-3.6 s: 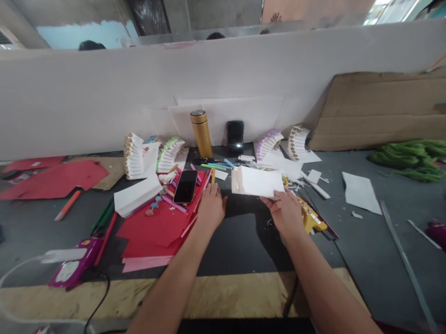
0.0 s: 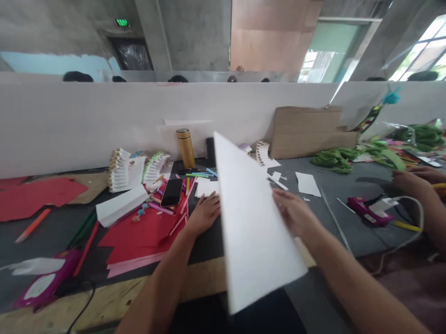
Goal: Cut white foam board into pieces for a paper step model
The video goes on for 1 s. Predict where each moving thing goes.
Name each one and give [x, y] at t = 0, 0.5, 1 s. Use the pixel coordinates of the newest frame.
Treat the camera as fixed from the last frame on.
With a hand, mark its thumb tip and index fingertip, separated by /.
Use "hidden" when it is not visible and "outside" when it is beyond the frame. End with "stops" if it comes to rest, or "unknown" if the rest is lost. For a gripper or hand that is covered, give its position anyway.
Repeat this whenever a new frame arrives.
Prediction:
large white foam board: [252, 223] [218, 254] [213, 252]
yellow hot glue gun: hidden [275, 201] [289, 201]
right hand: [270, 192]/[275, 190] [264, 210]/[268, 213] [290, 210]/[297, 218]

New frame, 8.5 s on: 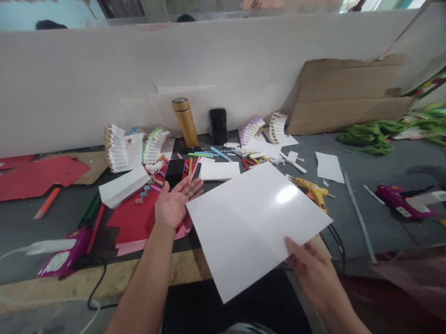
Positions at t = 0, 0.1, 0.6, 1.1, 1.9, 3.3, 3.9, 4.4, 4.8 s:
large white foam board: [254, 223] [257, 226] [253, 215] [245, 220] [247, 225] [248, 208] [249, 207] [245, 205] [245, 205]
left hand: [168, 179]/[191, 177] [165, 179]/[187, 176] [167, 180]/[185, 177] [177, 180]/[189, 175] [200, 189]/[198, 177] [221, 205]/[222, 190] [225, 203]/[225, 187] [224, 201]/[223, 185] [230, 196]/[227, 182]
right hand: [288, 238]/[286, 233] [287, 243]/[286, 239] [271, 246]/[267, 248] [257, 258]/[247, 269] [260, 253]/[254, 272] [227, 248]/[226, 212] [228, 240]/[228, 207] [231, 228]/[228, 205] [232, 226]/[229, 203]

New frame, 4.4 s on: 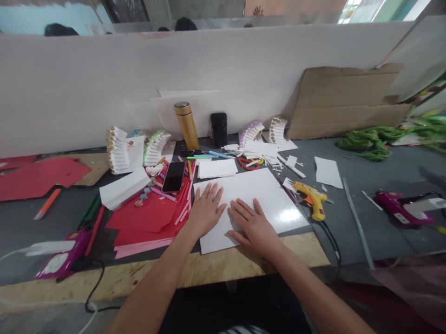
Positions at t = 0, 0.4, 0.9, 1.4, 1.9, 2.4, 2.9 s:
dark purple pen: [290, 194] [290, 194] [290, 194] [285, 189] [294, 202] [273, 193] [272, 191]
left hand: [224, 204]/[223, 189] [229, 200]/[227, 186] [229, 200]/[228, 186] [228, 198]/[228, 187] [213, 185]/[217, 183] [211, 182]/[215, 182] [214, 185]/[218, 184]
right hand: [230, 232]/[227, 209] [231, 230]/[228, 207] [293, 196]/[293, 196] [292, 193]/[292, 194] [301, 215]/[299, 210] [277, 203]/[280, 203] [277, 200]/[280, 202]

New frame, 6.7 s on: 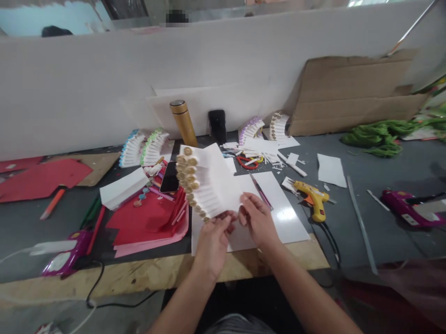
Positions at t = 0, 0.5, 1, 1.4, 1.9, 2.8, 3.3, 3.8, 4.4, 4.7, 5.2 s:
white paper step model with gold dots: [208, 181] [257, 170] [230, 209] [223, 205] [223, 204] [219, 202] stops
left hand: [233, 220]/[229, 214] [207, 189]/[209, 180] [212, 194]/[212, 184] [202, 191]/[203, 182] [198, 195]/[203, 186] [196, 195]/[204, 187] [198, 195]/[206, 190] [199, 195]/[206, 191] [197, 208]/[204, 188] stops
right hand: [244, 194]/[241, 197] [270, 175]/[273, 179] [252, 187]/[249, 188] [249, 190]/[246, 186] [261, 210]/[246, 201] [256, 207]/[240, 193] [256, 203]/[242, 188] [247, 195]/[240, 185] stops

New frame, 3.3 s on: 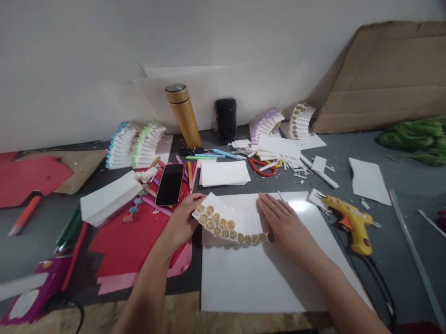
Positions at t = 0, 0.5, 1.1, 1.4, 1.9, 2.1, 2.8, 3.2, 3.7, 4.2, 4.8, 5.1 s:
white paper step model with gold dots: [231, 220] [232, 219] [234, 219] [233, 218] [233, 217] [232, 218] [232, 217] [232, 217] [232, 217] [230, 217] [224, 215] [220, 215]
left hand: [204, 213]/[213, 205] [205, 213]/[213, 207] [203, 229]/[211, 202] [203, 228]/[211, 204] [205, 228]/[211, 203] [204, 223]/[211, 204] [207, 233]/[212, 199] [209, 233]/[211, 200] [213, 231]/[209, 199] [212, 232]/[209, 198] [262, 228]/[250, 228] [257, 217]/[253, 224]
right hand: [277, 223]/[258, 202] [265, 213]/[255, 198] [269, 212]/[254, 196] [268, 210]/[255, 196] [268, 211]/[256, 197] [268, 211]/[256, 197] [269, 211]/[256, 196] [269, 212]/[256, 196] [265, 217]/[256, 197] [259, 242]/[253, 203] [257, 250]/[253, 203] [257, 251]/[253, 206]

